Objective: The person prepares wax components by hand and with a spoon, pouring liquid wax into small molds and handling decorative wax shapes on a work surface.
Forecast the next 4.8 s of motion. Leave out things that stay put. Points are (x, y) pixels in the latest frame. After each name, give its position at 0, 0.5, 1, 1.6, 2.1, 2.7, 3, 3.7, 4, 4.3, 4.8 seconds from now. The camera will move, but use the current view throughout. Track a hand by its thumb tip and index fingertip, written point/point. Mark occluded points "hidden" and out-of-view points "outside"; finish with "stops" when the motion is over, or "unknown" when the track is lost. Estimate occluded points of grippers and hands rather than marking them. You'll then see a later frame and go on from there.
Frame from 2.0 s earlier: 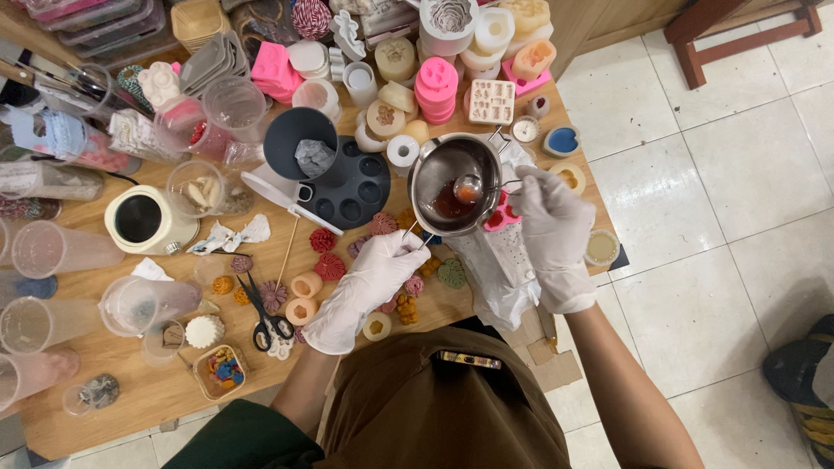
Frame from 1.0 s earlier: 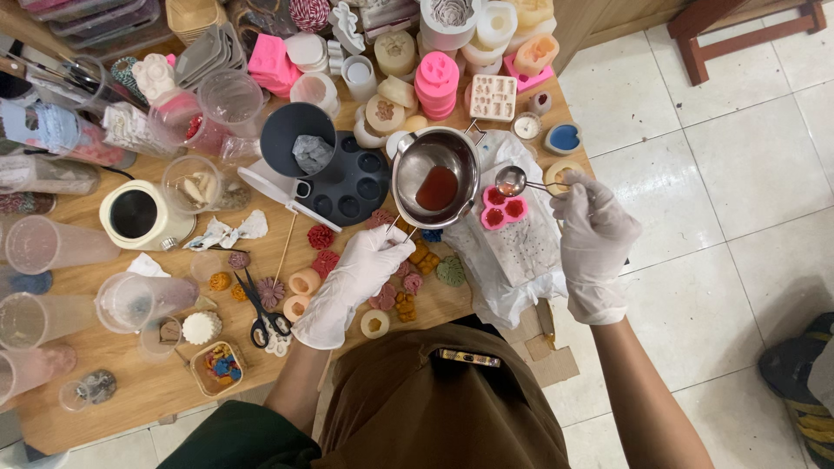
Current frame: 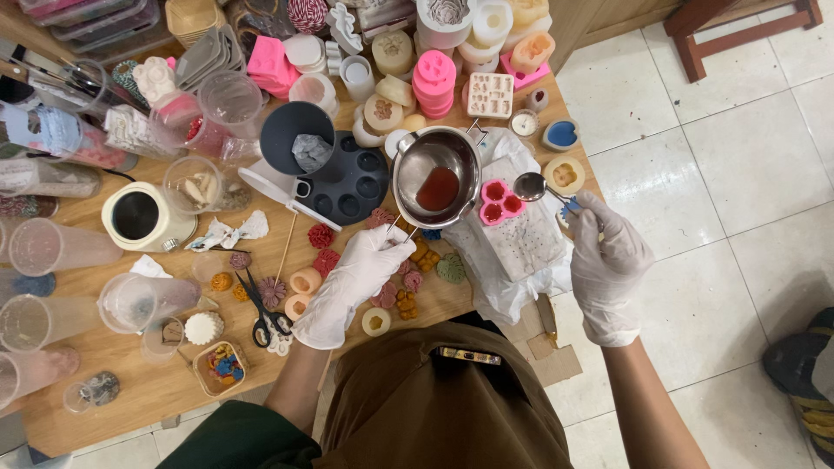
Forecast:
stainless steel melting pot: (437, 177) (440, 179) (438, 180) (349, 257) (165, 280) (110, 204) (127, 210) (88, 209) stops
small metal spoon: (542, 189) (549, 190) (511, 176) (373, 257) (195, 279) (128, 207) (144, 213) (113, 215) stops
left hand: (410, 247)/(409, 251) (414, 249)/(412, 253) (415, 253)/(414, 258) (373, 327)/(379, 329) (198, 341)/(210, 347) (115, 260)/(124, 267) (128, 263)/(139, 269) (31, 289)/(15, 265) (91, 285)/(76, 264) (139, 163)/(128, 146) (159, 57)/(142, 68)
right hand: (581, 211)/(579, 200) (575, 224)/(575, 213) (576, 189)/(576, 170) (422, 239)/(411, 212) (354, 236)/(344, 222) (244, 241)/(246, 228) (238, 237)/(245, 225) (301, 219)/(297, 207) (348, 132)/(346, 113) (349, 101)/(347, 86) (356, 112)/(352, 103)

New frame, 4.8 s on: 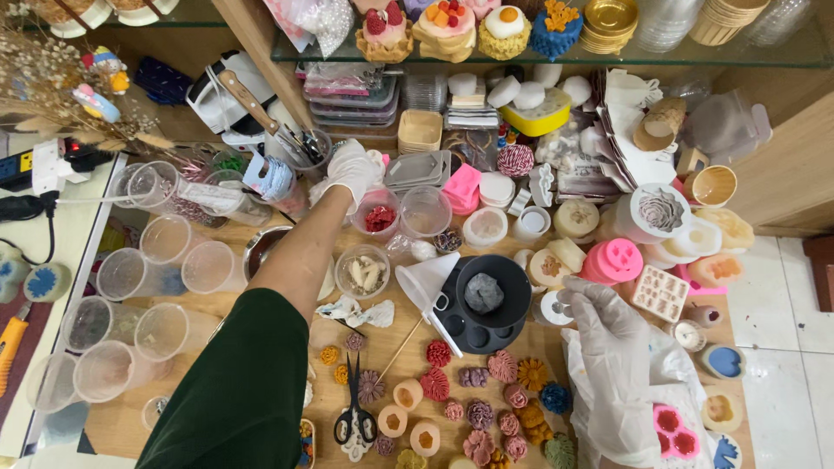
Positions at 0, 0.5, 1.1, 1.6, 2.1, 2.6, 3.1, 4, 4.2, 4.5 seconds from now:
stainless steel melting pot: (263, 250) (263, 250) (263, 250) (263, 250) (263, 250) (263, 250) (263, 250) (289, 247) (331, 282) (465, 399)
small metal spoon: (291, 271) (291, 271) (291, 271) (291, 271) (291, 271) (291, 271) (291, 271) (303, 259) (343, 299) (476, 417)
white multi-cavity silicone mold: (369, 164) (350, 152) (404, 340) outside (659, 457) outside stops
left hand: (378, 154)/(359, 155) (380, 158)/(363, 143) (392, 381)/(406, 307) outside/(487, 436) outside (370, 434)/(373, 415) (251, 326)/(223, 300) (265, 305)/(252, 305) (290, 355)/(273, 353) (403, 468)/(383, 458)
right hand: (574, 299)/(568, 285) (571, 303)/(563, 290) (461, 341)/(474, 299) outside outside/(706, 453) (635, 449)/(632, 456) (489, 416)/(486, 421) (470, 431)/(465, 431) (449, 442)/(454, 439) outside

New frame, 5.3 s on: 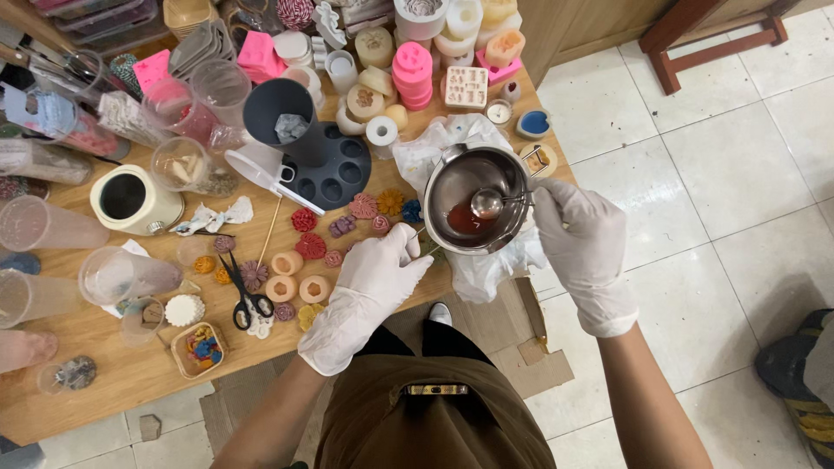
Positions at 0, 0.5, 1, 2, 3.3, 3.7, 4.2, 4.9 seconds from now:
stainless steel melting pot: (476, 199) (473, 201) (423, 212) (415, 210) (428, 203) (458, 199) (452, 204) (434, 211)
small metal spoon: (500, 202) (509, 203) (532, 205) (533, 202) (523, 183) (480, 203) (511, 194) (545, 187)
left hand: (430, 260)/(410, 254) (435, 265)/(416, 263) (397, 277)/(378, 281) (389, 277)/(371, 282) (398, 272)/(379, 274) (423, 267)/(402, 266) (420, 269)/(400, 268) (404, 277)/(384, 277)
right hand: (538, 190)/(534, 183) (568, 172)/(555, 175) (585, 186)/(574, 187) (597, 190)/(584, 188) (603, 184)/(591, 178) (513, 209)/(507, 197) (583, 181)/(569, 177) (604, 188)/(595, 178)

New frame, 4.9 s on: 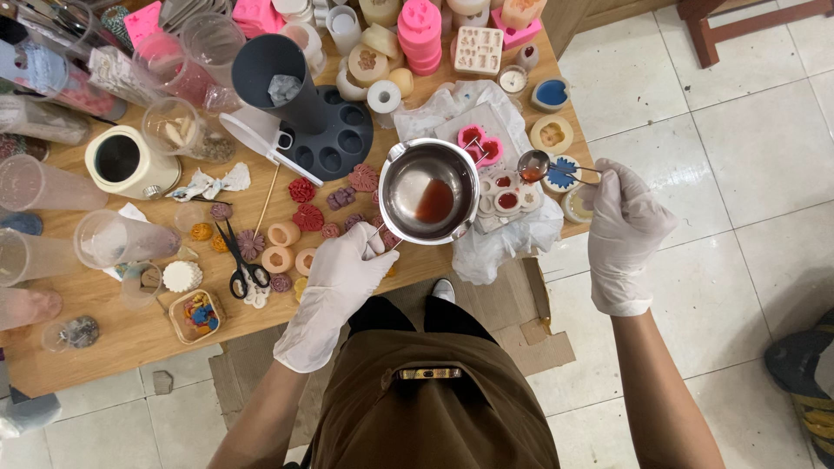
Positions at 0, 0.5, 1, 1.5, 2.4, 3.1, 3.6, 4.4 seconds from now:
stainless steel melting pot: (429, 190) (428, 191) (441, 184) (474, 172) (438, 180) (437, 179) (454, 179) (419, 187)
small metal spoon: (547, 168) (548, 164) (542, 158) (498, 183) (552, 185) (551, 183) (494, 175) (509, 175)
left hand: (395, 258)/(374, 256) (394, 256)/(374, 257) (404, 250)/(385, 249) (432, 240)/(411, 237) (405, 244)/(386, 245) (403, 244)/(384, 246) (416, 245)/(396, 244) (388, 249)/(370, 249)
right hand: (610, 171)/(601, 160) (611, 171)/(603, 160) (644, 155)/(625, 153) (532, 183)/(526, 172) (610, 188)/(604, 178) (597, 205)/(592, 193) (529, 176)/(519, 170) (573, 166)/(563, 162)

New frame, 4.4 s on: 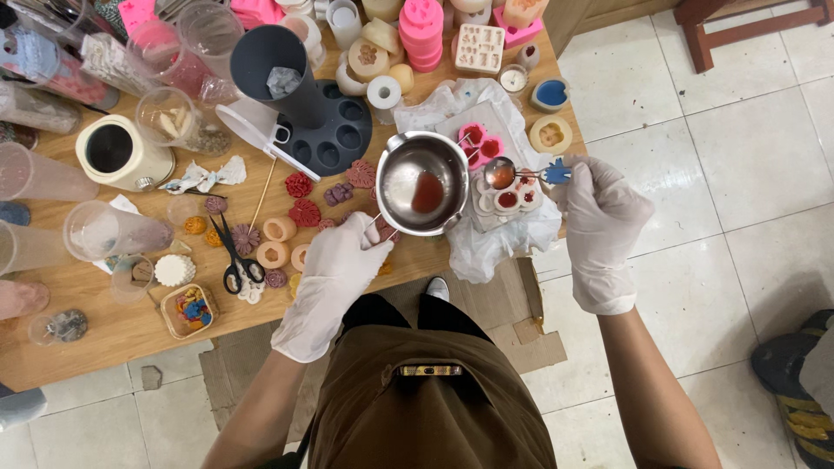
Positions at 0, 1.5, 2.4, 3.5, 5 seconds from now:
stainless steel melting pot: (422, 184) (400, 188) (421, 186) (412, 187) (407, 188)
small metal spoon: (513, 173) (502, 169) (465, 184) (503, 170) (544, 163)
left hand: (389, 246)/(372, 246) (372, 254)/(351, 254) (388, 254)/(367, 252) (381, 252)/(361, 250) (377, 255)/(358, 255)
right hand: (578, 165)/(567, 161) (549, 179)/(546, 167) (518, 183)/(512, 168) (558, 171)/(549, 163) (604, 173)/(596, 163)

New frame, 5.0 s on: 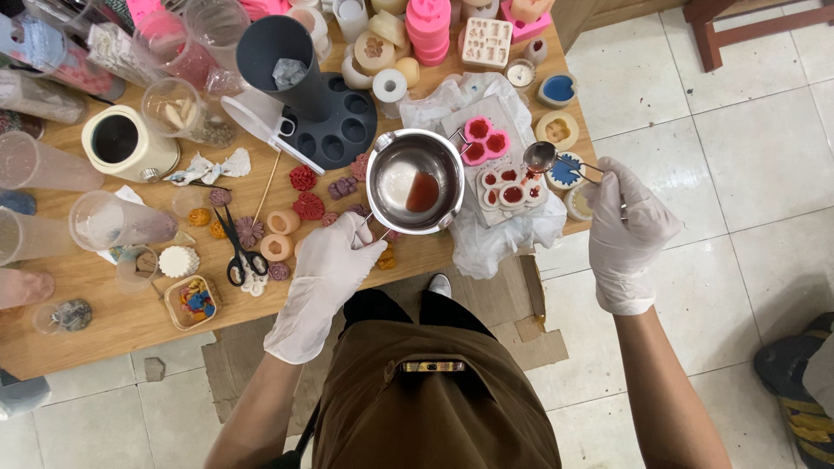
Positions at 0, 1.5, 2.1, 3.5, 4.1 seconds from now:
stainless steel melting pot: (414, 181) (417, 180) (444, 180) (422, 178) (423, 179)
small metal spoon: (554, 159) (544, 159) (465, 193) (537, 158) (561, 161)
left hand: (383, 248)/(364, 247) (383, 248)/(364, 246) (404, 248)/(384, 244) (387, 244)/(368, 243) (388, 245)/(369, 245)
right hand: (614, 170)/(606, 160) (579, 188)/(577, 177) (496, 201)/(492, 188) (578, 182)/(577, 169) (600, 186)/(595, 173)

